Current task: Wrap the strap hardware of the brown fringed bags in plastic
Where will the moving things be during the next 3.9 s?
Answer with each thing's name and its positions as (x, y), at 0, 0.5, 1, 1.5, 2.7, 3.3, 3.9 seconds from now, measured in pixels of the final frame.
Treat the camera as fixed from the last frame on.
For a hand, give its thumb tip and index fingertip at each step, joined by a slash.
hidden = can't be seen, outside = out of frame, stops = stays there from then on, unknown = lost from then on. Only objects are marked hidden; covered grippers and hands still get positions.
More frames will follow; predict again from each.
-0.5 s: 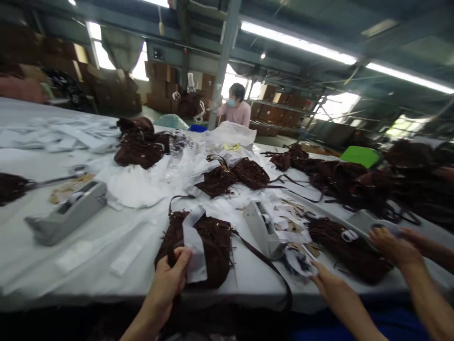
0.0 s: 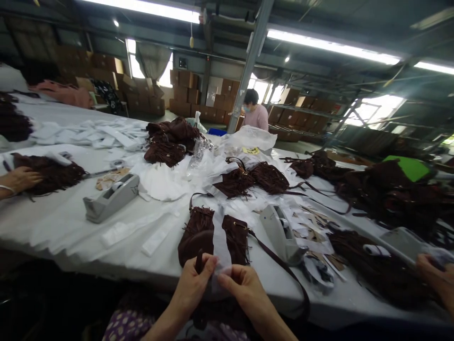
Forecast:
translucent white plastic strip: (221, 246) (221, 250) (235, 246) (227, 229) (227, 239) (235, 235) (242, 238)
left hand: (217, 256)/(215, 272) (222, 262)/(212, 276) (199, 247)/(215, 271) (211, 252)/(209, 263) (217, 257)/(213, 265) (222, 253)/(216, 259) (223, 254)/(221, 267)
right hand: (219, 273)/(215, 279) (216, 283)/(211, 289) (229, 256)/(223, 266) (225, 240)/(223, 249) (221, 251)/(215, 264) (235, 244)/(229, 251) (244, 245)/(239, 257)

